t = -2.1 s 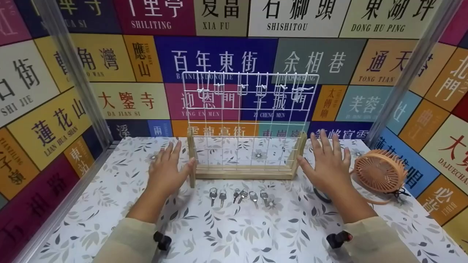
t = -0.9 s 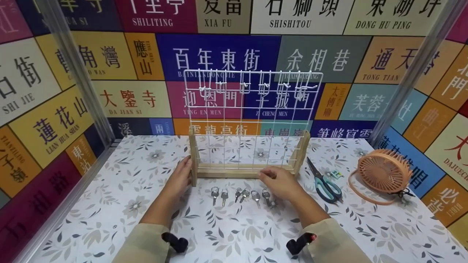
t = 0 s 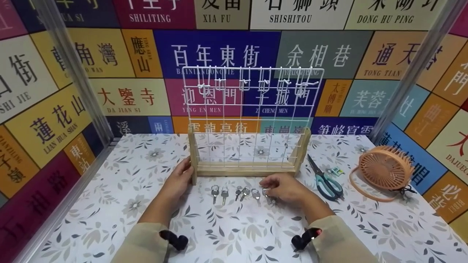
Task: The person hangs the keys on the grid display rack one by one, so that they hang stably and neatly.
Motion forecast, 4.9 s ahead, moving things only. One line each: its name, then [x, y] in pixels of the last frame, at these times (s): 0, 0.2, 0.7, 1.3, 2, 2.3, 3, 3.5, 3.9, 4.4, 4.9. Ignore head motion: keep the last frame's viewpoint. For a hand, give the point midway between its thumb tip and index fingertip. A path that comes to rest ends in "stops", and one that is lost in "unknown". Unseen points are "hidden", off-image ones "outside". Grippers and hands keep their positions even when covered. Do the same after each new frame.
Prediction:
silver key with ring: [265, 194] [265, 194] [266, 199] [263, 202] [265, 202] [267, 200] [244, 178] [230, 144] [213, 115] [205, 100] [205, 99]
right hand: [267, 185] [266, 186] [269, 192] [269, 195] [272, 197] [272, 190] [249, 165] [233, 133] [216, 100] [208, 85] [206, 83]

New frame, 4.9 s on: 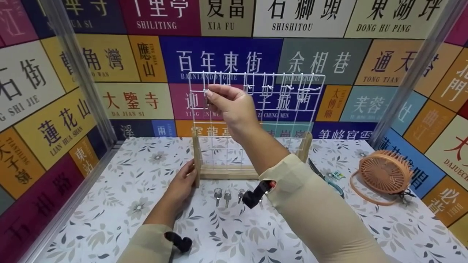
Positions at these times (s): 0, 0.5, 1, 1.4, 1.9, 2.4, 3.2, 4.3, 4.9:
silver key with ring: [259, 198] [259, 198] [259, 198] [259, 198] [259, 198] [259, 197] [257, 202] [249, 172] [240, 126]
right hand: [212, 88] [228, 118] [257, 160] [260, 171] [260, 185] [260, 190] [261, 193] [254, 158] [243, 111]

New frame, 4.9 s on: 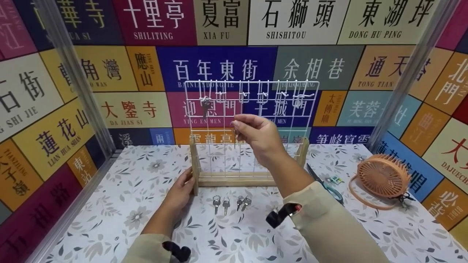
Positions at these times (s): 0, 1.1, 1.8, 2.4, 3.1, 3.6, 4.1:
silver key with ring: [237, 133] [223, 107] stops
right hand: [238, 119] [228, 89] [235, 114] [252, 157] [250, 176] [251, 190] [251, 194]

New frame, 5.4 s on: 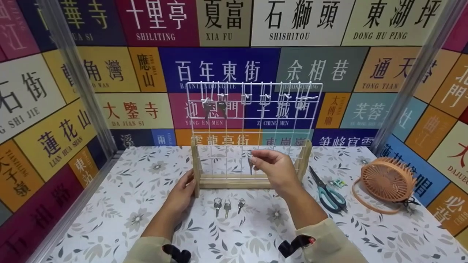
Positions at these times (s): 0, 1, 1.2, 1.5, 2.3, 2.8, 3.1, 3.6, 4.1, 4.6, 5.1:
silver key with ring: [251, 164] [248, 108] [248, 108] stops
small dark key with ring: [241, 205] [241, 205] [241, 205] [241, 205] [241, 205] [241, 205] [241, 205] [241, 205] [240, 207] [244, 198] [264, 158]
right hand: [256, 152] [254, 94] [255, 93] [255, 97] [253, 152] [247, 172] [245, 182] [246, 194] [245, 199] [248, 186] [267, 145]

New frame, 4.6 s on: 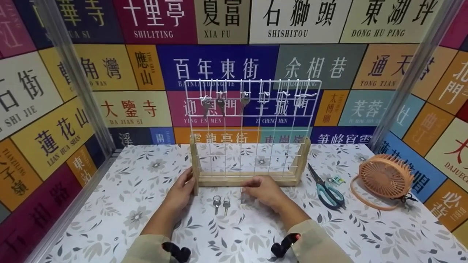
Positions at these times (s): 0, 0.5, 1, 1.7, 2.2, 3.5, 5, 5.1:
small dark key with ring: [244, 196] [263, 156] [273, 117] [267, 104] stops
silver key with ring: [226, 205] [226, 205] [226, 205] [226, 205] [226, 205] [226, 205] [239, 169] [244, 165]
right hand: [247, 183] [266, 143] [277, 105] [275, 92] [268, 117] [232, 183] [244, 157] [251, 151]

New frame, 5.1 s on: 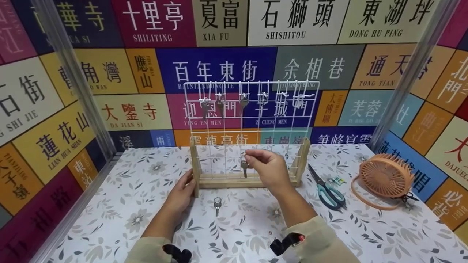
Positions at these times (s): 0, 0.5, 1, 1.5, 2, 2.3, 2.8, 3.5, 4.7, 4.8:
silver key with ring: [244, 166] [280, 130] [289, 110] [286, 107] [283, 104] stops
right hand: [250, 152] [286, 116] [295, 97] [295, 93] [286, 112] [271, 132] [245, 160] [220, 181] [221, 200] [220, 200]

